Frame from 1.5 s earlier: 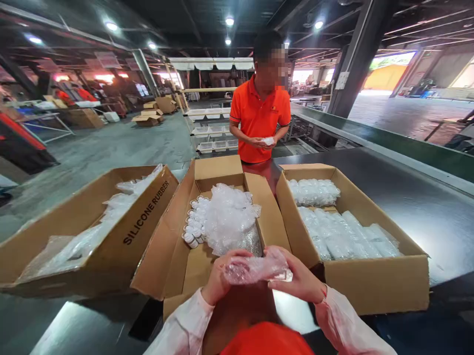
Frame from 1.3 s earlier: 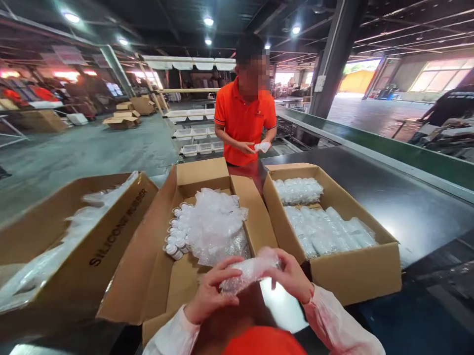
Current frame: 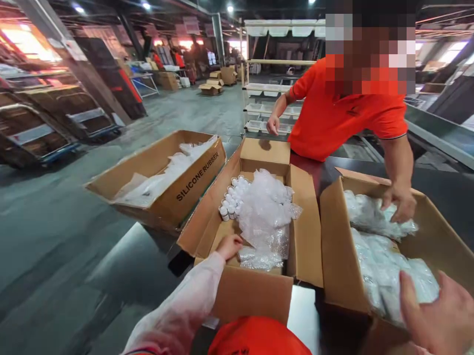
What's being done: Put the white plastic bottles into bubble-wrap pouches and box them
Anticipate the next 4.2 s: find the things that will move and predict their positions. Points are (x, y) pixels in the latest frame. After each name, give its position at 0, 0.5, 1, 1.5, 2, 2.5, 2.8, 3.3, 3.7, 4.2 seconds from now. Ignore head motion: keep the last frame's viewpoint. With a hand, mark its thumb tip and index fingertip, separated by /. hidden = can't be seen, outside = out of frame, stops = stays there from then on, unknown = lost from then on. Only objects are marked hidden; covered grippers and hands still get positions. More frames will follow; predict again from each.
bubble-wrap pouch: (259, 258) (252, 256) (278, 259) (271, 237) (273, 239) (297, 223) (294, 241) (286, 252) (294, 252) (313, 259)
white plastic bottle: hidden hidden hidden hidden hidden hidden hidden (240, 235) (281, 271) (300, 266)
left hand: (249, 247)/(244, 245) (250, 236)/(240, 240) (267, 246)/(267, 238) (266, 248)/(262, 235) (264, 235)/(266, 233) (236, 214)/(231, 215) (231, 213)/(226, 216) (242, 235)/(245, 229) (275, 279)/(284, 264) (290, 280)/(289, 276)

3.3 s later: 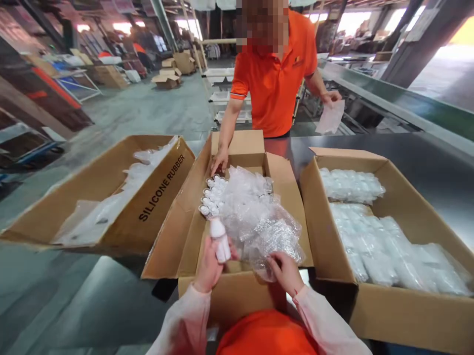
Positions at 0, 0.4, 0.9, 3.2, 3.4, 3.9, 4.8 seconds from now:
bubble-wrap pouch: (273, 243) (280, 241) (297, 247) (272, 256) (276, 283) (289, 287) hidden
white plastic bottle: (220, 241) (268, 266) (286, 257) (279, 274) (278, 285) (289, 290) hidden
bubble-wrap pouch: hidden hidden hidden hidden (284, 246) (284, 246) (275, 238)
left hand: (221, 240)/(225, 232) (264, 276)/(270, 258) (278, 274)/(276, 270) (274, 271)/(274, 256) (275, 309)/(288, 279) (291, 279)/(292, 264) (250, 240)/(251, 239)
right hand: (269, 258)/(267, 260) (286, 261)/(283, 256) (278, 276)/(271, 271) unknown

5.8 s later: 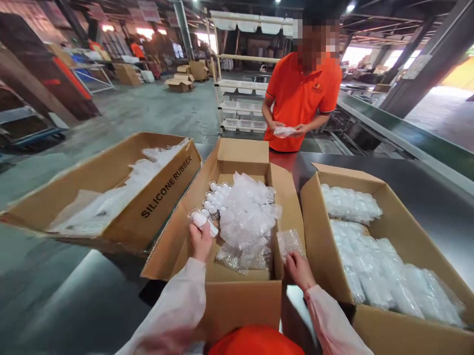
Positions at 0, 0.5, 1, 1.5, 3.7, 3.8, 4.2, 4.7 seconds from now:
bubble-wrap pouch: (290, 245) (289, 248) (280, 246) (275, 260) (272, 313) (272, 295) (288, 274) (283, 309)
white plastic bottle: hidden (264, 257) (253, 267) (272, 286) (285, 318) (277, 323) (292, 304) (285, 313)
right hand: (285, 254)/(284, 260) (298, 254)/(300, 249) (296, 257)/(294, 254) (279, 289)/(277, 287) (291, 330)/(283, 303) (291, 318)/(288, 306) (299, 322)/(295, 293) (301, 332)/(294, 305)

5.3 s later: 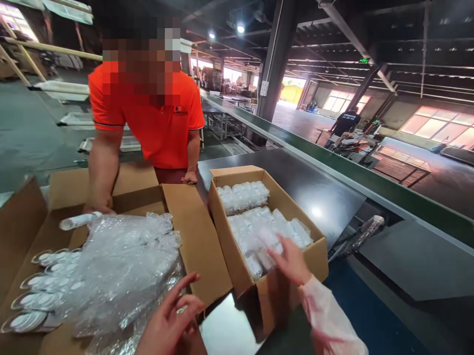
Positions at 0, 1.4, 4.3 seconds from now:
left hand: (196, 297)/(194, 276) (120, 292)/(107, 299) unknown

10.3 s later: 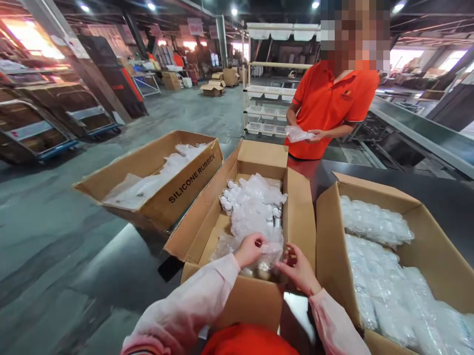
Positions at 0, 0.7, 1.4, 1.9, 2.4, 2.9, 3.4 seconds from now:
bubble-wrap pouch: (268, 252) (263, 268) (274, 265) (270, 264) (265, 267) (259, 262) (266, 268)
white plastic bottle: hidden hidden hidden hidden hidden (244, 289) (255, 287)
left hand: (270, 250)/(266, 250) (261, 237)/(260, 246) (260, 274)/(254, 272) (258, 241)/(254, 245) (234, 206)/(230, 205) (240, 298)/(249, 271) (252, 291)/(257, 285)
right hand: (276, 264)/(282, 245) (286, 260)/(291, 259) (292, 277)/(292, 269) (276, 290)/(267, 287) (270, 277)/(278, 290) (257, 279)/(253, 287) (260, 302)/(250, 292)

